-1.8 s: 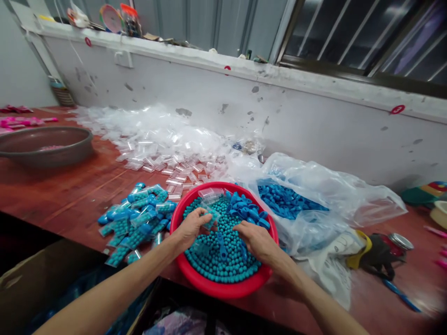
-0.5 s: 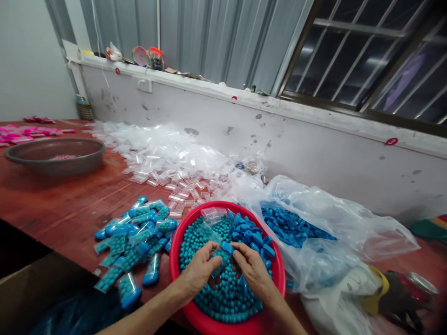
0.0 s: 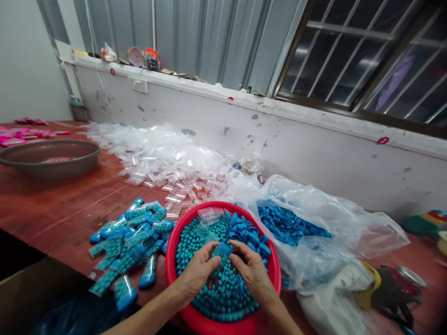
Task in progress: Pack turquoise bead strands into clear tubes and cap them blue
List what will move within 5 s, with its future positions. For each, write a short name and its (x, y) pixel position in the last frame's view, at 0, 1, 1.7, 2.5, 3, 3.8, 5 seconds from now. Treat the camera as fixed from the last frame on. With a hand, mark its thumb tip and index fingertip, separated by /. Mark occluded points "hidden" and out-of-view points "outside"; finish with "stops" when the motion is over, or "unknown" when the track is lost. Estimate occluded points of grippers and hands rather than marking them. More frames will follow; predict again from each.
clear plastic tube: (219, 263) (216, 271) (218, 261) (185, 235) hidden hidden hidden
blue tube cap: (225, 249) (222, 258) (224, 253) (193, 226) hidden hidden hidden
clear plastic tube: hidden hidden hidden (196, 277) (195, 271) hidden (213, 242)
left hand: (224, 257)/(221, 247) (227, 261)/(225, 253) (225, 258)/(225, 245) (193, 229)/(195, 220) (188, 226)/(192, 219) (194, 241)/(200, 235) (213, 241)/(210, 238)
right hand: (231, 255)/(227, 242) (234, 266)/(225, 264) (217, 274)/(220, 240) (225, 263)/(225, 239) (195, 284)/(193, 274) unknown

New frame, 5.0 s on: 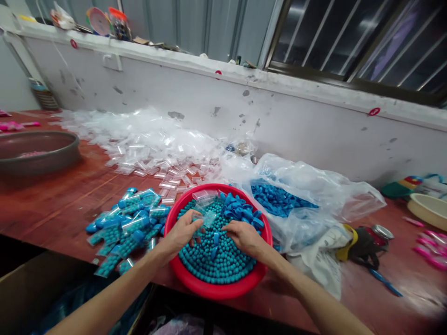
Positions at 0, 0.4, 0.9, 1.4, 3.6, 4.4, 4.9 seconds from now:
clear plastic tube: (207, 221) (205, 222) (204, 224) (209, 232) (216, 243) (190, 223) (144, 203)
blue tube cap: (216, 239) (216, 236) (216, 223) (214, 225) (218, 230) (195, 215) (151, 195)
left hand: (207, 220)/(204, 217) (205, 223)/(204, 221) (209, 229)/(207, 227) (217, 236)/(216, 222) (222, 235)/(221, 219) (198, 219)/(198, 210) (156, 196)/(152, 185)
right hand: (226, 233)/(219, 231) (217, 238)/(215, 233) (215, 231)/(210, 222) (221, 227)/(212, 227) (214, 265)/(217, 223) (215, 249)/(215, 219) (209, 227)/(205, 225)

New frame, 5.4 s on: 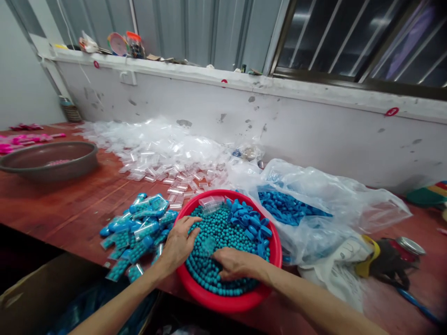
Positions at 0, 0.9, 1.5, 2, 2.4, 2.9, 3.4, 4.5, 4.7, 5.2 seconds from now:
clear plastic tube: (208, 248) (221, 256) (221, 239) (223, 248) (224, 247) (218, 247) (215, 250) (215, 245) (216, 245) (211, 245)
blue tube cap: hidden hidden hidden hidden hidden (248, 237) hidden (224, 233) (223, 235) (216, 235)
left hand: (198, 227)/(203, 220) (205, 230)/(208, 226) (227, 236)/(225, 234) (226, 243)/(226, 244) (231, 244)/(227, 242) (223, 237)/(222, 235) (222, 241)/(225, 238) (222, 239)/(223, 234) (223, 240)/(224, 235) (221, 236)/(220, 233)
right hand: (221, 275)/(216, 266) (224, 261)/(218, 240) (228, 249)/(223, 222) unknown

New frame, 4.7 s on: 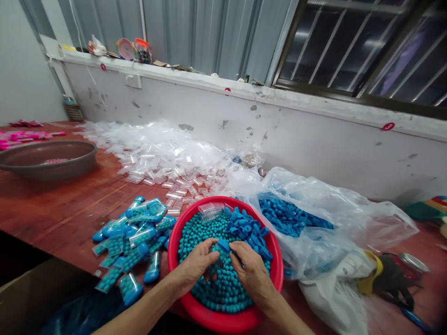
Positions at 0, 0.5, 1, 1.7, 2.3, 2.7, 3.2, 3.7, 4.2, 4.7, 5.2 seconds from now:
clear plastic tube: (217, 257) (212, 257) (218, 259) (221, 263) (223, 265) (224, 267) (225, 265) (224, 265) (210, 248) hidden hidden
blue tube cap: (223, 246) (217, 246) (223, 248) (224, 250) (227, 252) (229, 254) (228, 254) (227, 251) (215, 239) hidden hidden
left hand: (224, 251)/(224, 245) (222, 247)/(220, 243) (226, 251)/(224, 243) (229, 255)/(231, 244) (232, 256)/(231, 244) (232, 259)/(231, 246) (231, 261)/(231, 244) (232, 256)/(232, 248) (214, 241)/(216, 235) (198, 233)/(203, 227) (210, 251)/(216, 241)
right hand: (233, 254)/(226, 249) (227, 257)/(218, 257) (228, 249)/(224, 240) (215, 285)/(222, 241) (228, 264)/(226, 244) (237, 249)/(231, 250) (234, 251)/(230, 252) (219, 280)/(226, 243) (220, 272)/(227, 235) (211, 256)/(213, 240) (235, 256)/(230, 244)

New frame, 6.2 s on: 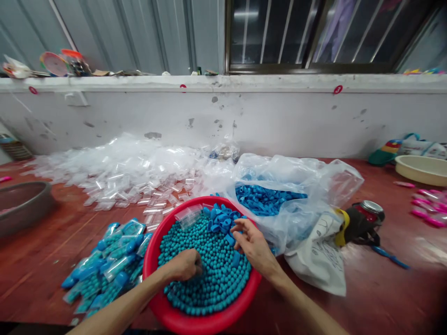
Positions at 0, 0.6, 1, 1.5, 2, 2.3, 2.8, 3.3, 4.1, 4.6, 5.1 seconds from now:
clear plastic tube: (200, 267) (213, 254) (202, 258) (198, 267) (201, 264) (200, 262) (202, 262) (198, 267) (199, 267) (181, 259) hidden
blue tube cap: (230, 239) (231, 241) (223, 251) (209, 259) (210, 246) (207, 247) (207, 250) (202, 253) (201, 255) (187, 249) hidden
left hand: (201, 273)/(199, 275) (218, 249)/(218, 249) (206, 250)/(205, 254) (207, 258)/(208, 257) (206, 258)/(207, 255) (205, 257)/(207, 245) (207, 259)/(208, 240) (203, 256)/(205, 247) (207, 261)/(212, 250) (185, 252)/(191, 242) (172, 224)/(173, 208)
right hand: (235, 232)/(233, 224) (236, 252)/(231, 255) (225, 259)/(226, 254) (211, 257)/(203, 253) (212, 249)/(207, 245) (210, 248)/(205, 243) (210, 248)/(204, 249) (207, 261)/(197, 258) (199, 291)/(203, 236) (204, 280)/(208, 233) (197, 217)/(188, 209)

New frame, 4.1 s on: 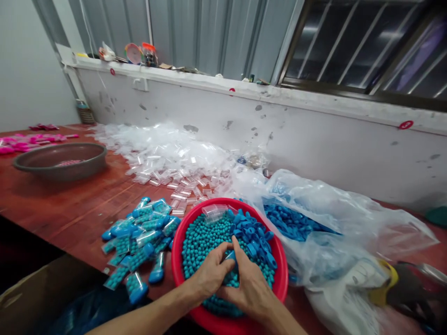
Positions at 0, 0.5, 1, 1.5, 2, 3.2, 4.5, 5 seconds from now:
clear plastic tube: (226, 265) (212, 252) hidden hidden hidden hidden hidden hidden
blue tube cap: (230, 255) (218, 244) hidden hidden hidden hidden hidden hidden
clear plastic tube: (214, 212) (214, 212) (214, 212) (217, 220) (224, 230) (232, 248) (230, 254) (230, 257)
blue tube cap: hidden hidden hidden hidden hidden (248, 230) (239, 251) (237, 248)
left hand: (238, 263)/(242, 254) (217, 247)/(222, 239) (202, 215)/(206, 200) (207, 217)/(213, 214) (223, 241)/(226, 239) (240, 243)/(236, 244) (242, 251)/(237, 240) (239, 252)/(235, 238)
right hand: (222, 289)/(233, 237) (226, 280)/(238, 236) (226, 216)/(218, 206) (226, 213)/(224, 216) (233, 240)/(225, 241) (248, 235)/(246, 221) (247, 258)/(242, 241) (240, 254)/(232, 240)

